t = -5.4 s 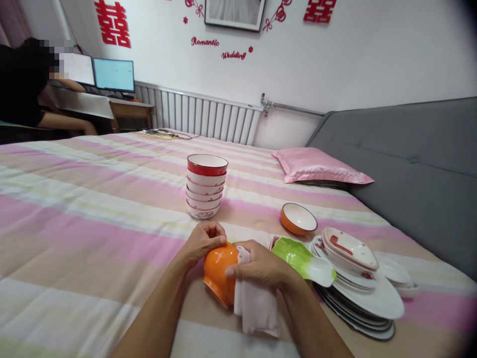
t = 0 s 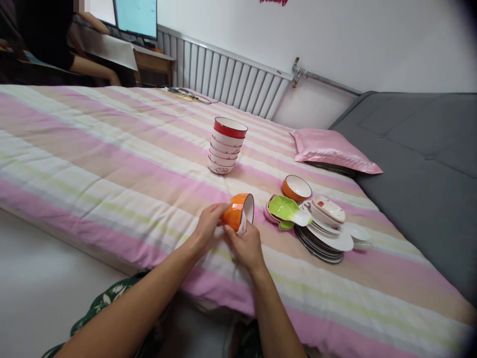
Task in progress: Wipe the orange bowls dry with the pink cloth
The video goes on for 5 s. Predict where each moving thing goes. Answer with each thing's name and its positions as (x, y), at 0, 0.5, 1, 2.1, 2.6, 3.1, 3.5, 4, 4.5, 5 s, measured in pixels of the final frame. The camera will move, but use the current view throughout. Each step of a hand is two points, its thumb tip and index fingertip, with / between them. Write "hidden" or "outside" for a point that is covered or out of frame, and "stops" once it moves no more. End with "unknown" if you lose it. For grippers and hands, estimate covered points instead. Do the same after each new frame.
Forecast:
pink cloth: (244, 221) (244, 223) (247, 227) (241, 224) (248, 233) (241, 226) (242, 225) (249, 227) (236, 230) (233, 235)
right hand: (226, 226)/(227, 218) (233, 238)/(229, 221) (233, 227)/(234, 220) (232, 232)/(229, 218) (238, 221)/(238, 214) (232, 235)/(229, 221) (235, 235)/(232, 223) (238, 223)/(235, 220) (224, 239)/(226, 221) (237, 226)/(228, 215)

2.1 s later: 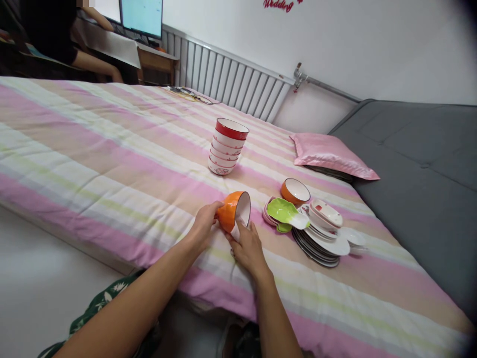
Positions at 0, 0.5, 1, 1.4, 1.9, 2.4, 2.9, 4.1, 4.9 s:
orange bowl with white interior: (235, 212) (239, 214) (237, 213) (237, 212) (236, 213) (234, 211) hidden (230, 199) (242, 210)
pink cloth: (239, 225) (247, 235) (240, 227) (241, 226) (248, 228) (234, 231) (232, 236) (232, 226) (253, 221)
right hand: (231, 233)/(227, 219) (238, 222)/(237, 215) (230, 236)/(228, 222) (233, 236)/(231, 224) (237, 224)/(234, 221) (222, 240)/(225, 221) (236, 227)/(228, 216) (229, 236)/(234, 209) (239, 223)/(243, 213)

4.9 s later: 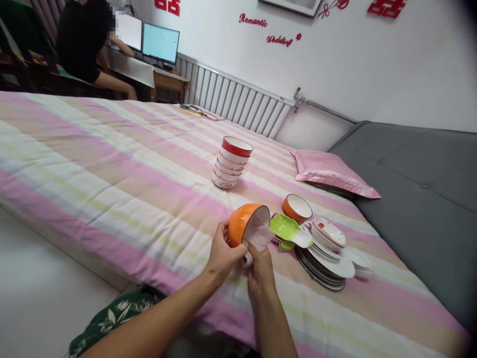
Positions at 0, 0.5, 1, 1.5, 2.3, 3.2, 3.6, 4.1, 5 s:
orange bowl with white interior: (248, 226) (254, 236) (243, 248) (240, 255) (240, 225) (244, 235) (239, 234) (239, 230) (236, 233)
pink cloth: (258, 237) (270, 240) (265, 238) (249, 249) (252, 236) (262, 249) (256, 243) (254, 243) (285, 244)
left hand: (246, 243)/(237, 224) (244, 258)/(250, 225) (238, 253)/(241, 246) (247, 254)/(240, 252) (236, 233)/(235, 216) (245, 253)/(243, 218) (245, 248)/(240, 219) (245, 239)/(235, 219) (241, 231)/(228, 219)
right hand: (244, 238)/(248, 229) (255, 236)/(264, 226) (257, 237)/(265, 224) (250, 240)/(244, 232) (241, 230)/(237, 227) (259, 240)/(263, 229) (245, 242)/(271, 220) (252, 239)/(264, 223) (299, 236)/(305, 234)

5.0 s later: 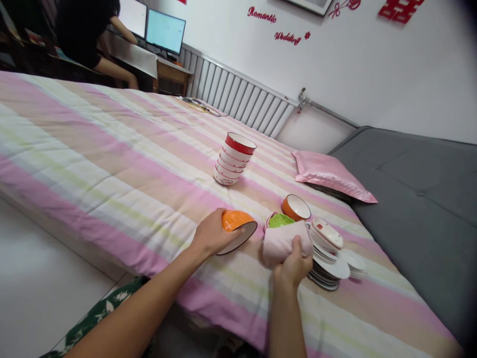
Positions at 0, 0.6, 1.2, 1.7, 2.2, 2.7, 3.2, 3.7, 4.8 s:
orange bowl with white interior: (237, 230) (236, 232) (243, 237) (248, 238) (244, 241) (243, 240) (241, 230) (243, 234) (241, 230)
pink cloth: (285, 243) (244, 247) (244, 257) (257, 261) (252, 259) (250, 254) (251, 249) (261, 237) (256, 242)
left hand: (243, 228)/(229, 215) (244, 242)/(240, 219) (244, 248)/(244, 224) (241, 253)/(245, 223) (246, 254)/(247, 227) (247, 250)/(248, 226) (238, 244)/(239, 217) (239, 250)/(241, 220) (239, 245)/(238, 218)
right hand: (299, 235)/(304, 234) (262, 242)/(262, 224) (255, 237)/(248, 224) (264, 226)/(247, 220) (255, 239)/(249, 225) (251, 240)/(246, 225) (269, 249)/(266, 220) (252, 237)/(254, 221) (249, 233)/(249, 223)

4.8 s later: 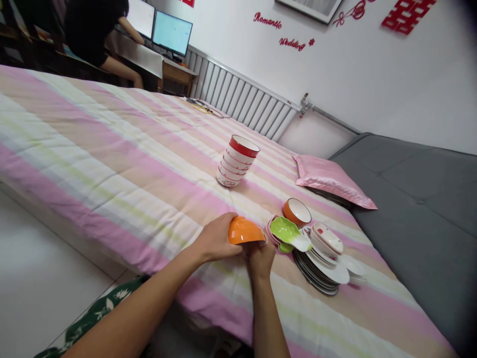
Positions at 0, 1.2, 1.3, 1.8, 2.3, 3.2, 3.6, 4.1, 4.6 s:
left hand: (242, 247)/(241, 220) (242, 257)/(248, 227) (241, 257)/(248, 227) (237, 253)/(243, 224) (235, 246)/(237, 220) (241, 254)/(249, 223) (238, 252)/(247, 221) (233, 250)/(242, 219) (242, 258)/(246, 216)

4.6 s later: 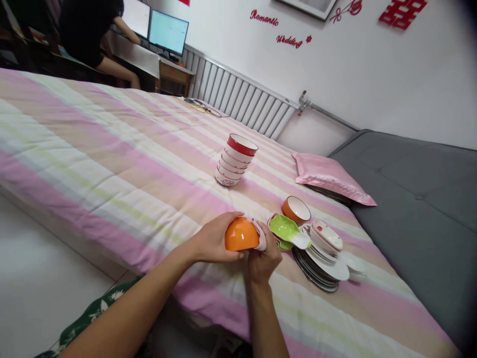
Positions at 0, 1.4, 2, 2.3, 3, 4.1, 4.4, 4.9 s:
orange bowl with white interior: (241, 236) (240, 232) (236, 240) (239, 237) (238, 230) (228, 229) (233, 227) (238, 227)
pink cloth: (260, 237) (256, 237) (247, 240) (251, 235) (256, 232) (261, 238) (248, 234) (252, 227)
left hand: (240, 256)/(245, 215) (242, 251)/(240, 213) (246, 262)/(246, 215) (243, 254)/(245, 215) (239, 247)/(237, 214) (232, 212)/(220, 216) (234, 232)/(227, 216) (239, 245)/(234, 211)
right hand: (255, 236)/(257, 223) (244, 233)/(246, 221) (254, 239)/(251, 225) (252, 235)/(251, 222) (246, 232)/(247, 218) (267, 236)/(281, 237) (251, 230)/(262, 233) (243, 227)/(246, 220)

